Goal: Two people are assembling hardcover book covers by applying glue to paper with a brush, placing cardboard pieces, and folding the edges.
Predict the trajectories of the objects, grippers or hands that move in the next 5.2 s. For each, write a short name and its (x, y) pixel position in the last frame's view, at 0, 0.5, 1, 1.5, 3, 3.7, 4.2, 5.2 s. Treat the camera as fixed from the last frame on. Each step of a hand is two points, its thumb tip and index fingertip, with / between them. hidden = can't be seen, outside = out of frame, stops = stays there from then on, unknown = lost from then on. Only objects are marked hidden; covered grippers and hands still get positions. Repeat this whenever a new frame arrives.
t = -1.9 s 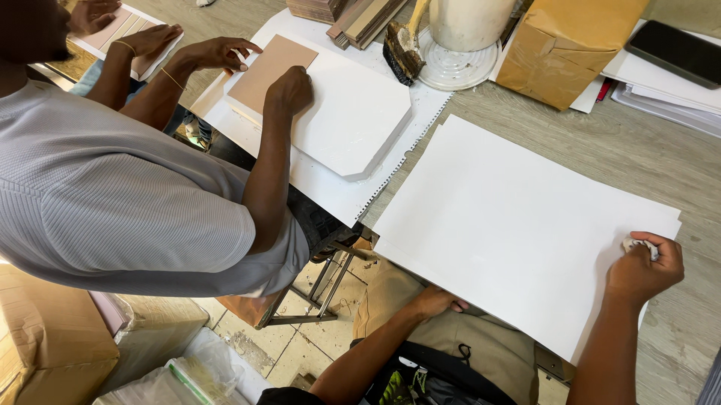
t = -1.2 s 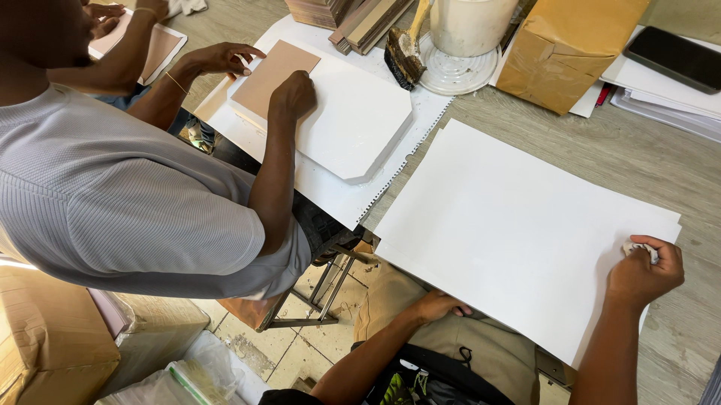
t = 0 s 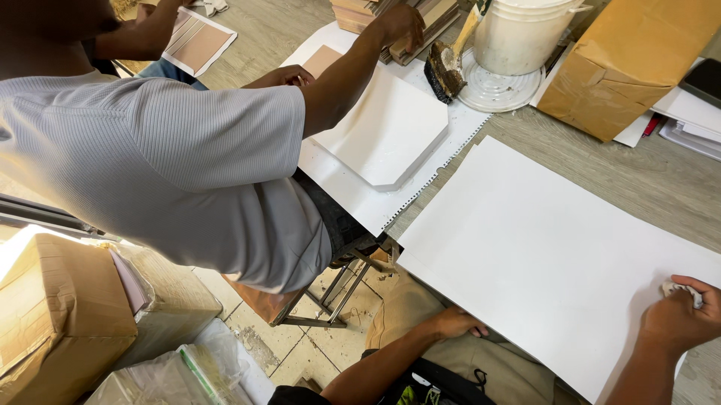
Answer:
right hand: (682, 307)/(676, 284) (684, 309)/(675, 285) (683, 301)/(678, 285) (682, 305)/(680, 284) (696, 294)/(682, 288) stops

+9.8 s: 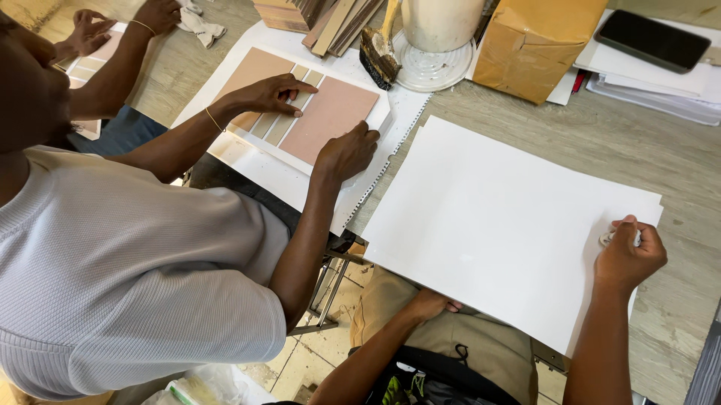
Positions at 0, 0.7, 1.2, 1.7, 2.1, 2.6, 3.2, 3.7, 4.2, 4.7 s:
small white rag: (609, 237) (610, 236) (609, 236) (609, 237) (610, 238) (611, 238) (609, 237) (612, 238) (612, 236) (511, 256)
right hand: (635, 223)/(617, 232) (635, 224)/(617, 233) (636, 223)/(618, 232) (634, 223)/(618, 231) (635, 224)/(617, 232) (637, 226)/(618, 233) (635, 223)/(617, 231) (637, 222)/(623, 223) (637, 225)/(622, 232) (514, 233)/(505, 234)

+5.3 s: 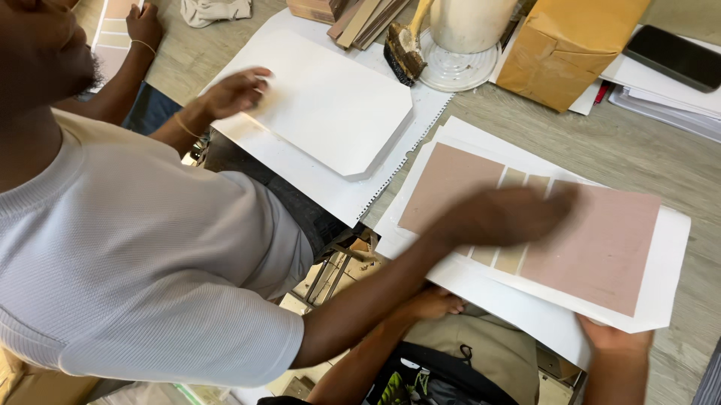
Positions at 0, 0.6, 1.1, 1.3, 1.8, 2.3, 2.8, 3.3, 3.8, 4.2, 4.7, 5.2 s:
small white rag: (566, 302) (620, 348) (671, 271) (675, 244) (639, 240) (633, 232) (628, 225) (622, 219) (581, 205) (631, 235) (637, 237) (644, 238)
white paper book cover with cardboard panels: (520, 231) (506, 220) (502, 224) (502, 225) (504, 223) (502, 233) (491, 230) (495, 230) (494, 244) (495, 242) (501, 243) (528, 260)
left hand: (550, 268)/(525, 289) (536, 293)/(541, 280) (543, 304)/(551, 260) (544, 305)/(552, 260) (547, 298)/(553, 256) (569, 250)/(593, 206) (576, 232)/(585, 208) (577, 235)/(576, 218) (547, 220)/(545, 191) (536, 210)/(531, 200) (529, 208)/(531, 186) (566, 236)/(565, 199)
right hand: (670, 282)/(631, 255) (630, 313)/(614, 319) (668, 235)/(644, 240) (657, 208)/(639, 221) (603, 239)/(620, 224) (608, 250)/(616, 240) (604, 204)/(622, 193) (639, 247)/(633, 248) (583, 219)/(575, 213) (636, 249)/(619, 241) (635, 245)/(626, 245) (653, 265)/(637, 257)

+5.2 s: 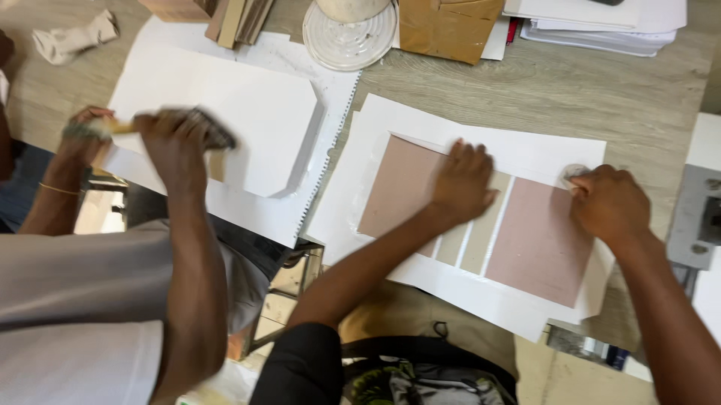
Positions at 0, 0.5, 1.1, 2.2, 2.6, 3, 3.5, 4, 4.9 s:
small white rag: (575, 177) (470, 158) (498, 165) (404, 144) (526, 191) (521, 180) (578, 211) (578, 229) (527, 194)
left hand: (499, 198)/(490, 159) (462, 177)/(464, 157) (426, 183)/(417, 159) (405, 179)/(410, 174) (400, 175)/(405, 172) stops
right hand: (586, 203)/(572, 197) (470, 166)/(466, 163) (497, 174)/(494, 157) (407, 142)/(404, 145) (512, 178)/(513, 186) (496, 168)/(500, 174) (569, 189)/(561, 199) (557, 215)/(562, 193) (480, 182)/(496, 184)

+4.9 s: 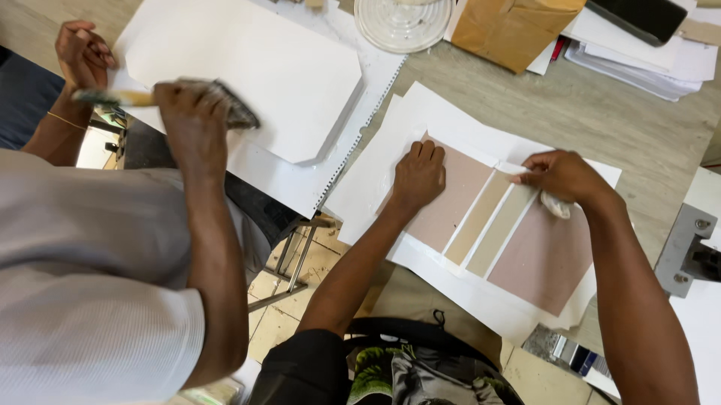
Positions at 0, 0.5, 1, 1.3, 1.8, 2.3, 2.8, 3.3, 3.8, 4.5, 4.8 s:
small white rag: (555, 204) (588, 242) (627, 316) (687, 322) (699, 357) (597, 352) (443, 350) (462, 327) (481, 303) (516, 258) (520, 235)
white paper book cover with cardboard panels: (490, 224) (498, 247) (535, 247) (570, 159) (498, 228) (527, 222) (467, 251) (464, 230) (459, 230) (466, 252) (465, 245)
left hand: (435, 168)/(438, 163) (402, 176)/(409, 159) (500, 221)/(511, 221) (507, 162)/(518, 169) (472, 172)/(536, 147) (407, 289)/(411, 309) (433, 363)/(438, 358) (405, 291)/(426, 307) (391, 284)/(388, 300) (390, 290)/(375, 312) (409, 292)/(401, 313)
right hand: (512, 186)/(526, 190) (526, 205)/(536, 215) (563, 247)/(577, 233) (674, 243)/(666, 215) (647, 293)/(633, 295) (580, 304)/(575, 298) (433, 320)/(430, 350) (467, 300)/(451, 298) unknown

